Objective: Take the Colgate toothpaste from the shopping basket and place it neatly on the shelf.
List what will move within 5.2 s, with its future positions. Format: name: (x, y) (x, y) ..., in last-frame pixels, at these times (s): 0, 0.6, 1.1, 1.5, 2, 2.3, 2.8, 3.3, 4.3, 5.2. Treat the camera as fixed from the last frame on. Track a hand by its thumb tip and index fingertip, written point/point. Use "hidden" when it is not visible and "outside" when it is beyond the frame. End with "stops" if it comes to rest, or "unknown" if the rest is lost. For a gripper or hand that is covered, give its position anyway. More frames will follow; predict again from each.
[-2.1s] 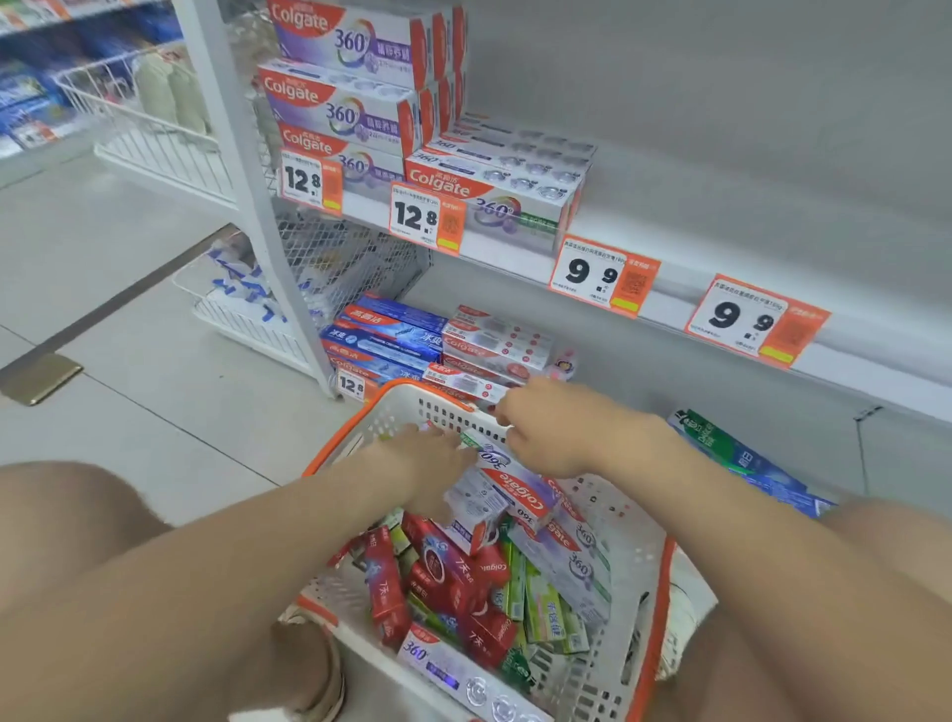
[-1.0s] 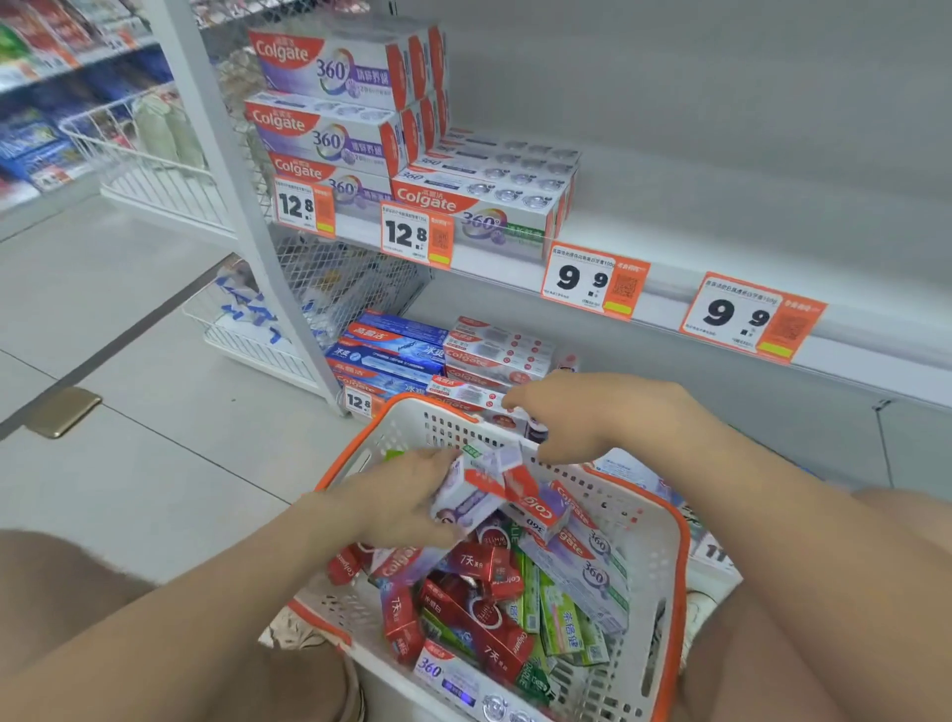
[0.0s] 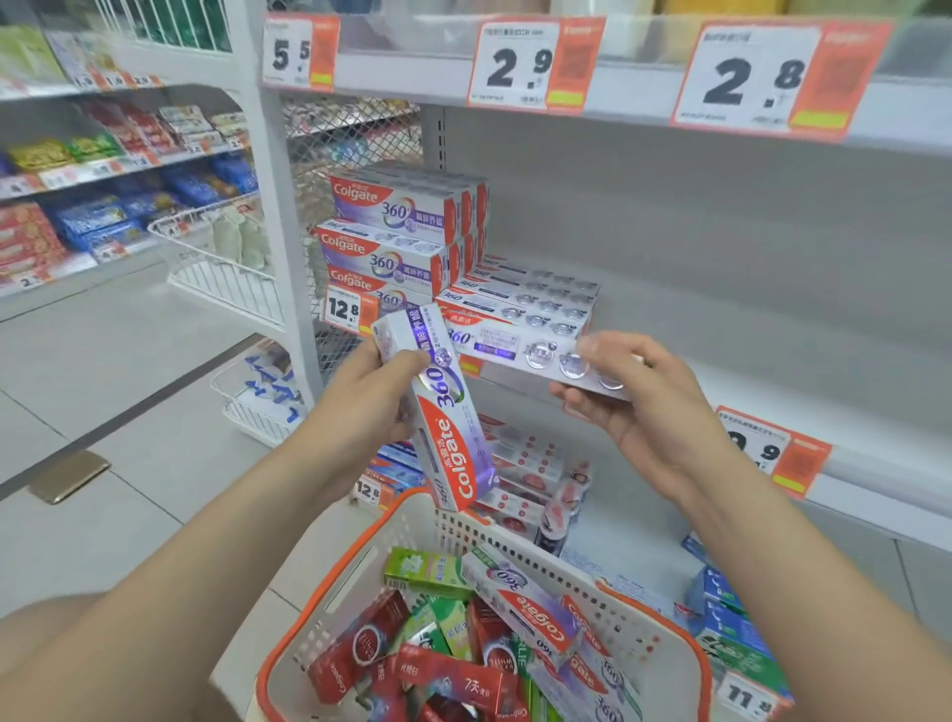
Colgate 360 toothpaste box with purple label: (437, 405) (461, 380) (467, 371) (454, 291) (392, 251) (382, 214) (375, 212) (381, 214) (371, 223) (371, 223)
Colgate 360 toothpaste box with green label: (535, 353) (563, 272) (500, 249) stops
left hand: (424, 356)/(432, 349) (465, 326)/(468, 322) (473, 315)/(471, 333) (403, 290)/(374, 297) (354, 235)/(324, 225) (339, 209)/(312, 194) (351, 238)/(321, 197) (359, 275)/(337, 225) (463, 488)/(470, 480) (500, 612)/(539, 577)
right hand: (576, 356)/(585, 342) (587, 277)/(619, 255) (481, 310)/(482, 259) (510, 274)/(508, 222) (404, 229)/(425, 219) (386, 187)/(407, 184) (396, 221)/(402, 194) (397, 224)/(429, 200) (501, 498)/(521, 503) (600, 584)/(622, 599)

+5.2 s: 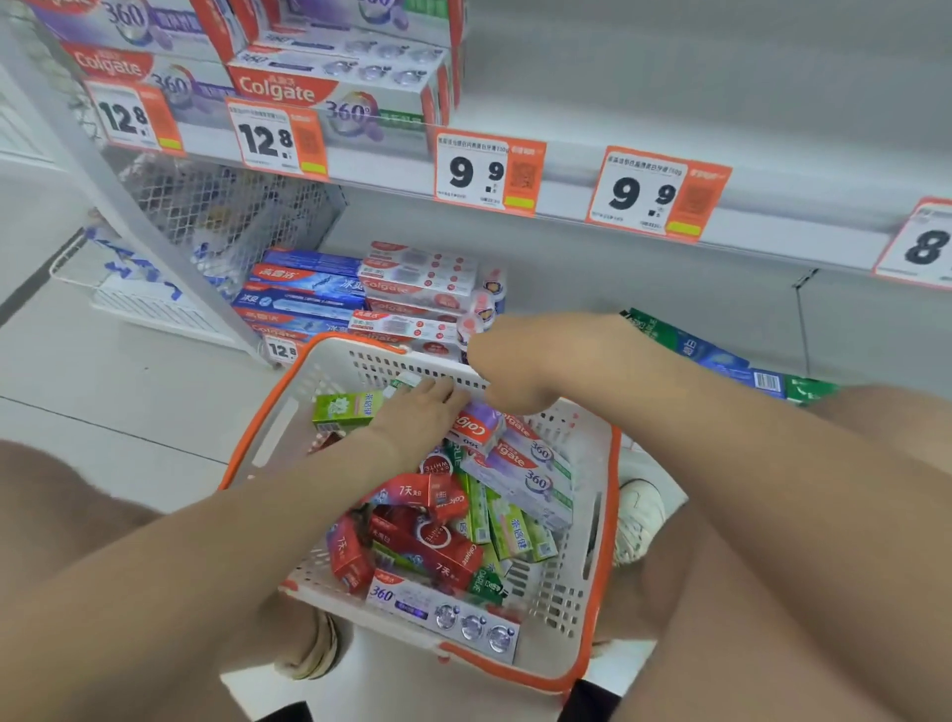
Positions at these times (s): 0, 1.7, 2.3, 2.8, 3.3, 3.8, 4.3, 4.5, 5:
Colgate 360 toothpaste box with green label: (443, 616) (453, 613) (429, 411) (283, 127) outside outside stops
Colgate 360 toothpaste box with green label: (461, 418) (510, 460) (490, 332) (500, 59) outside outside (409, 80) (399, 116) (368, 58)
left hand: (424, 427)/(459, 390) (432, 600)/(442, 585) (400, 393)/(419, 366) (252, 147)/(285, 102) outside outside (315, 55)/(328, 27) (327, 110)/(328, 56) outside
right hand: (496, 377)/(515, 384) (522, 467)/(545, 430) (494, 303)/(515, 299) outside/(606, 8) outside outside outside outside (392, 59)/(403, 47)

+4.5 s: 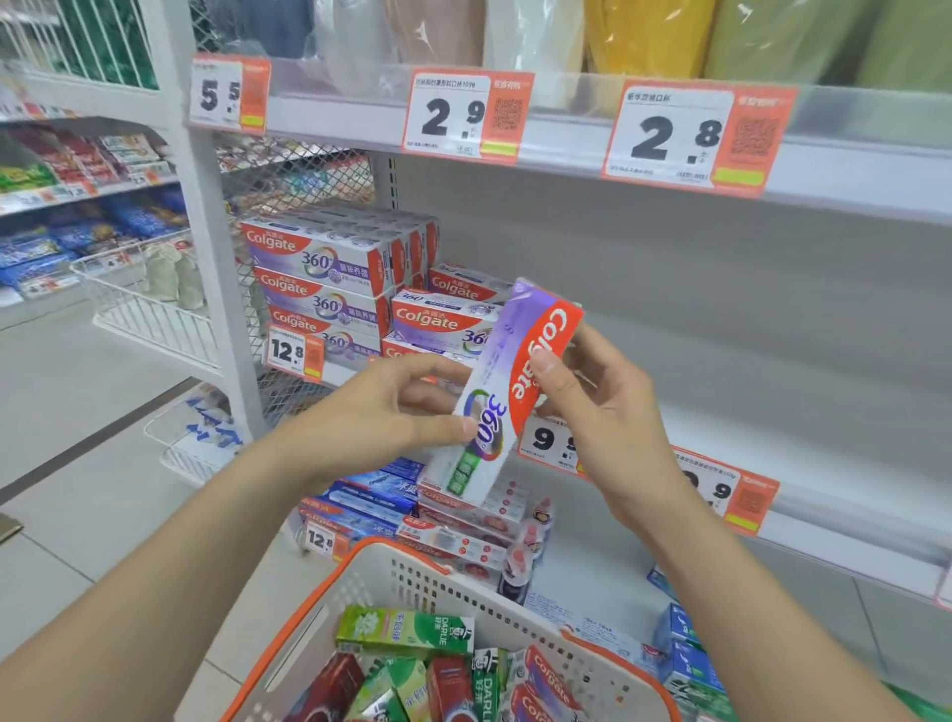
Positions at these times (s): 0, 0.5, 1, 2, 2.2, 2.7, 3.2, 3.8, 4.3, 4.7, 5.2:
Colgate 360 toothpaste box with green label: (503, 395) (485, 353) (469, 340) (476, 320) stops
Colgate 360 toothpaste box with green label: (535, 706) (535, 706) (535, 706) (535, 706) (535, 706) (535, 706) (535, 706) outside (611, 670) (459, 514) (436, 436)
Colgate 360 toothpaste box with green label: (550, 679) (550, 679) (550, 679) (550, 679) (550, 679) (550, 679) (550, 679) outside (560, 538) (488, 449) (511, 412)
left hand: (475, 418)/(479, 378) (395, 323)/(413, 331) (403, 345)/(389, 314) (434, 379)/(425, 326) (437, 378)/(448, 336) (508, 682)/(507, 664) outside/(549, 702) outside/(572, 714) (502, 658)/(551, 556) (433, 521)/(456, 397) (408, 383)/(425, 391)
right hand: (536, 357)/(534, 326) (522, 385)/(527, 372) (498, 359)/(542, 316) (497, 335)/(535, 295) (503, 336)/(554, 287) (583, 642)/(588, 646) (630, 658)/(620, 643) (617, 643)/(595, 612) (595, 710)/(548, 521) (481, 595)/(480, 445) (523, 392)/(512, 399)

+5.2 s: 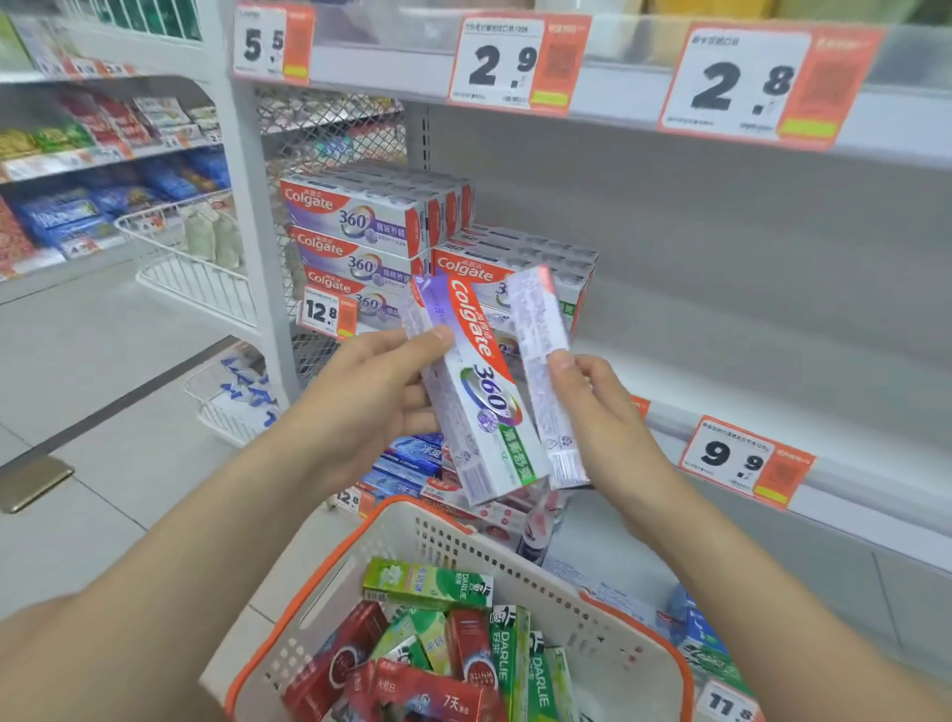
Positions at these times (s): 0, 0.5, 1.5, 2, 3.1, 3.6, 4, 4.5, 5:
Colgate 360 toothpaste box with green label: (479, 387) (479, 398) (472, 323) (487, 297) stops
Colgate 360 toothpaste box with green label: (544, 375) (519, 360) (473, 290) (501, 239) (500, 250) stops
left hand: (447, 339)/(462, 349) (478, 342)/(488, 335) (457, 290)/(440, 285) (467, 303)/(445, 268) (496, 342)/(482, 268) (506, 362)/(501, 273) (497, 369)/(492, 275) (477, 360)/(473, 267) (481, 350)/(456, 266)
right hand: (561, 352)/(548, 361) (526, 364)/(509, 334) (471, 319)/(496, 282) (510, 245)/(530, 211) (574, 323)/(590, 298) (558, 327)/(561, 310) (558, 347)/(563, 317) (555, 279)/(600, 238) (563, 274)/(595, 232)

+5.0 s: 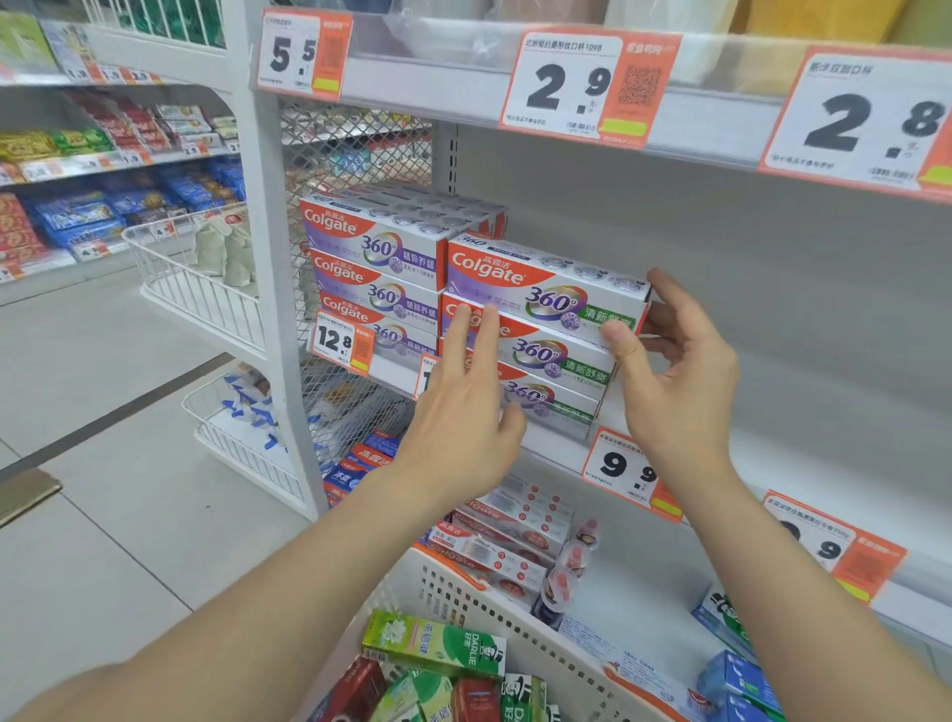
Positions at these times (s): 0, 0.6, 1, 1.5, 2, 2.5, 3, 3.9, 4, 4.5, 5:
left hand: (515, 400)/(491, 305) (514, 400)/(488, 305) (515, 404)/(494, 308) (513, 406)/(492, 309) (507, 408)/(495, 314) (505, 409)/(501, 310) (513, 418)/(505, 316) (513, 419)/(492, 320) (509, 424)/(472, 332) (496, 431)/(462, 343) (497, 434)/(462, 343)
right hand: (615, 322)/(652, 276) (598, 349)/(649, 288) (605, 347)/(640, 304) (608, 349)/(625, 327) (600, 367)/(631, 329) (597, 366)/(626, 329) (604, 369)/(627, 338) (594, 376)/(627, 340) (584, 390)/(625, 349) (584, 395)/(603, 372) (589, 389)/(594, 366)

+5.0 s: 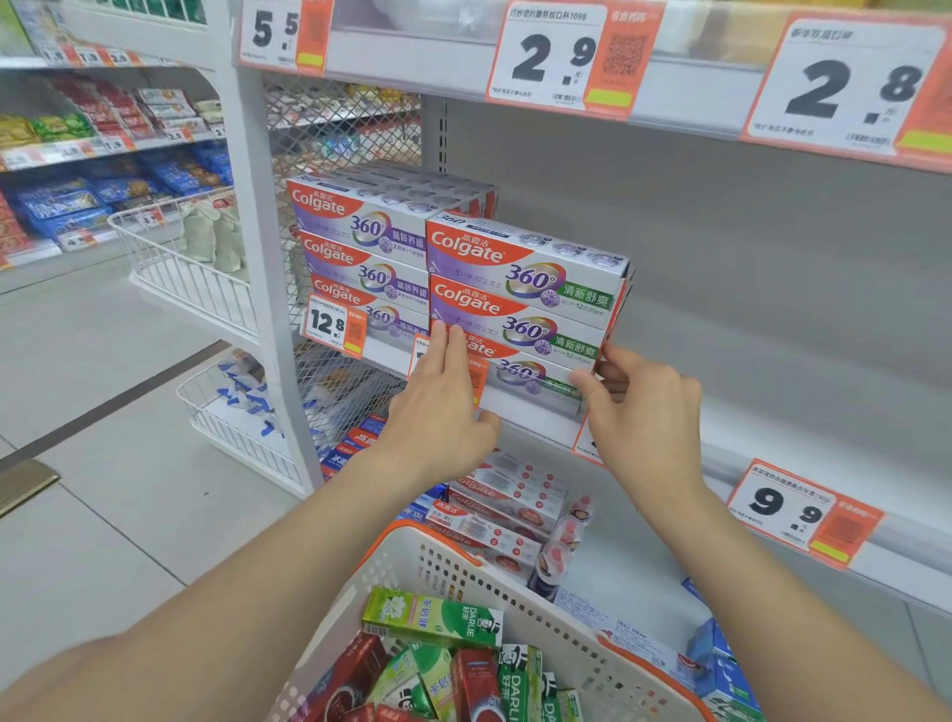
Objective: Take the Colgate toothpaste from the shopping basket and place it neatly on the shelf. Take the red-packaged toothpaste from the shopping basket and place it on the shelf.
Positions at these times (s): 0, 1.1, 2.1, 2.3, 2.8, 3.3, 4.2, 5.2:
left hand: (490, 411)/(454, 323) (494, 368)/(462, 276) (352, 298)/(334, 255) (347, 300)/(332, 260) (352, 291)/(333, 260) (342, 288)/(321, 224) (354, 305)/(314, 248) unknown
right hand: (579, 365)/(584, 342) (596, 320)/(608, 286) (394, 265)/(387, 186) (408, 265)/(394, 193) (414, 264)/(391, 199) (393, 257)/(386, 184) (381, 243)/(373, 186) outside

